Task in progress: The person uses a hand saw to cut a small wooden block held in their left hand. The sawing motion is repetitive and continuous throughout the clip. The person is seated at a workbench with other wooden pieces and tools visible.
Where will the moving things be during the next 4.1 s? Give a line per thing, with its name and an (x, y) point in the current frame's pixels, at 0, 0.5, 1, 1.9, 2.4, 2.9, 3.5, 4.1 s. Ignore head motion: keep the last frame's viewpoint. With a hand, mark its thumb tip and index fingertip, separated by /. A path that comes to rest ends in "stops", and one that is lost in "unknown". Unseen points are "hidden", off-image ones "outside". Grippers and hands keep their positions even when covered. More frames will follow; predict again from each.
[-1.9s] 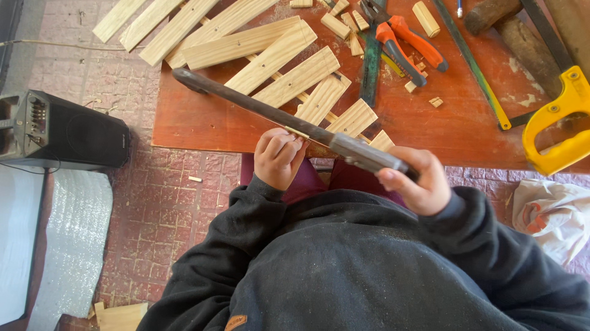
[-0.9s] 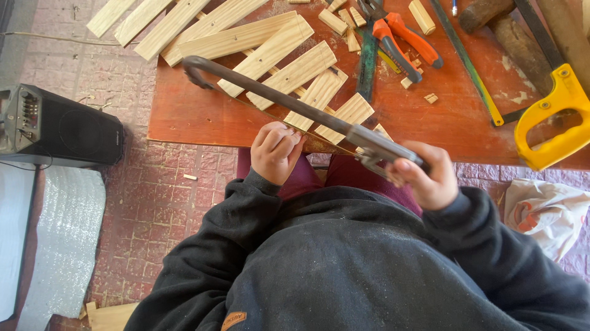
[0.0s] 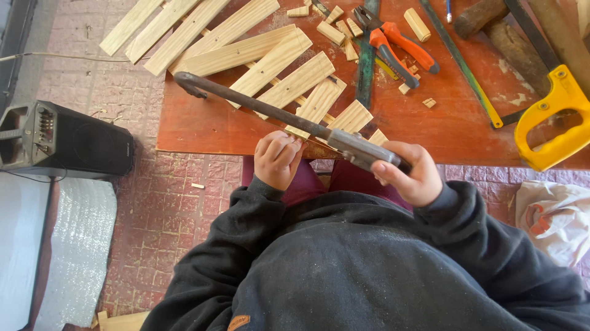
grey metal hacksaw: (291, 120) (296, 125) (321, 126) (289, 117) (302, 119) (338, 134) (347, 143) (347, 141)
right hand: (376, 165)/(376, 170) (383, 170)/(384, 175) (406, 178)/(403, 182) (374, 163)/(377, 172) (395, 166)/(391, 173) (436, 188)/(424, 188) (442, 200)/(436, 192) (442, 196)/(434, 196)

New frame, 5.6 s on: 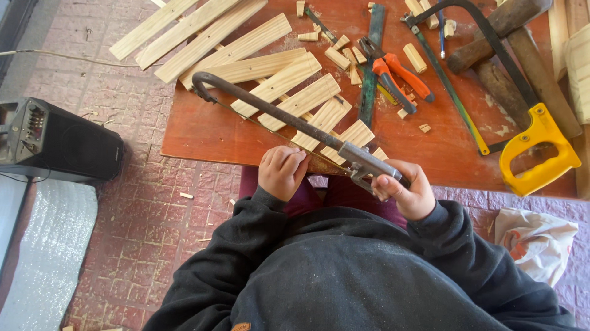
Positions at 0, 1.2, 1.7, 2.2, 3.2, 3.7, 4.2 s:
grey metal hacksaw: (300, 124) (298, 132) (299, 130) (302, 138) (299, 135) (298, 127) (328, 148)
right hand: (379, 177)/(372, 187) (371, 186)/(373, 194) (375, 186)/(375, 196) (380, 193)/(377, 200) (370, 184)/(374, 191) (370, 184)/(371, 189) (403, 203)/(403, 209)

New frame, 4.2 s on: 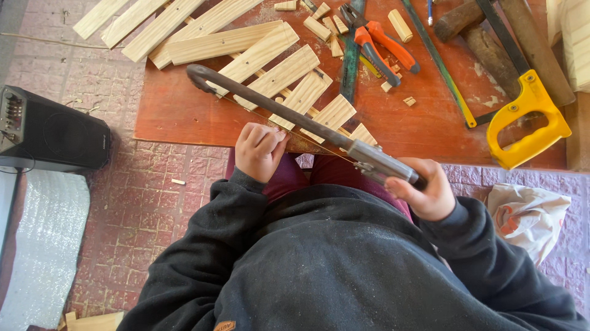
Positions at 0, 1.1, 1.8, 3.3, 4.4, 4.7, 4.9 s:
grey metal hacksaw: (306, 123) (296, 114) (301, 120) (253, 101) (259, 99) (285, 109) (316, 118)
right hand: (384, 178)/(385, 185) (374, 164)/(377, 172) (378, 168)/(390, 175) (325, 149)/(336, 157) (329, 149)/(339, 158) (359, 162)/(364, 172) (397, 178)/(396, 187)

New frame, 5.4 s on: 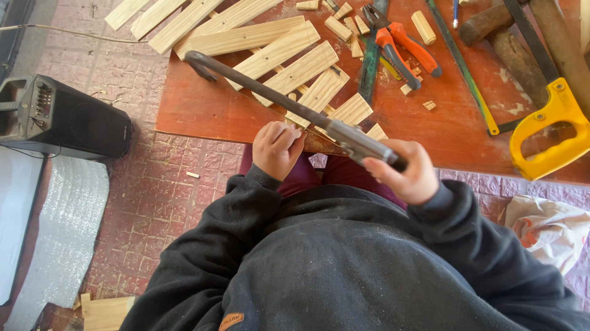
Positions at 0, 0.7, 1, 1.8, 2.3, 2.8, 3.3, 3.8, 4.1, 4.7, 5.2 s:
grey metal hacksaw: (294, 107) (307, 122) (308, 116) (310, 112) (295, 103) (307, 107) (311, 108) (289, 106) (319, 123) (284, 101) (327, 120)
right hand: (366, 159)/(370, 166) (382, 178)/(394, 187) (379, 172)/(388, 182) (384, 171)/(385, 179) (367, 161)/(368, 170) (381, 165)/(380, 175) (383, 163)/(382, 173) (359, 161)/(364, 166) (392, 181)/(397, 190) (352, 156)/(355, 161) (400, 182)/(399, 192)

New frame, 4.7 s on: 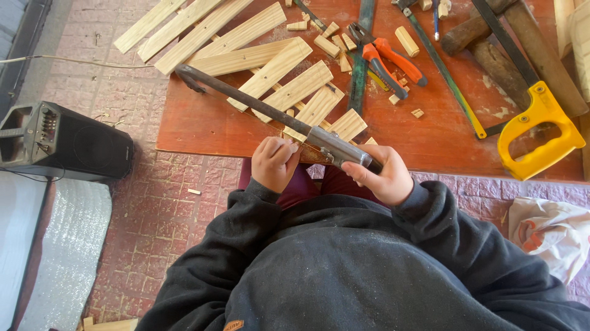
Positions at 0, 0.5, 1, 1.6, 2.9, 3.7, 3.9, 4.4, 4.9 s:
grey metal hacksaw: (277, 115) (319, 131) (278, 118) (311, 129) (280, 115) (270, 112) (268, 110) (268, 108) (301, 123)
left hand: (298, 143)/(294, 149) (299, 143)/(297, 148) (299, 143)/(295, 148) (300, 143)/(296, 149) (302, 145)/(298, 150) (294, 143)/(285, 137) (294, 142)/(285, 139) stops
right hand: (346, 164)/(349, 169) (394, 186)/(393, 196) (351, 167)/(357, 174) (388, 185)/(387, 194) (351, 167)/(355, 174) (344, 159)/(349, 167) (340, 157)/(345, 166) (338, 158)/(341, 168) (377, 179)/(379, 188)

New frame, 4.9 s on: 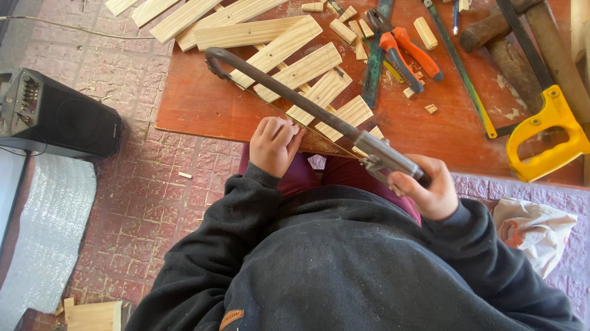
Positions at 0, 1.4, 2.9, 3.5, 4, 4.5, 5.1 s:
grey metal hacksaw: (316, 111) (327, 119) (283, 90) (283, 83) (282, 91) (282, 97) (284, 101)
left hand: (302, 128)/(296, 130) (301, 128)/(297, 130) (303, 128)/(297, 127) (297, 129)/(284, 125) (301, 135)/(289, 127) (299, 134)/(296, 136) (300, 133)/(298, 132)
right hand: (391, 174)/(392, 183) (402, 180)/(402, 189) (349, 148)/(353, 158) (355, 143)/(359, 156) (351, 149)/(354, 159) (350, 163)/(355, 171) (336, 173)/(344, 176)

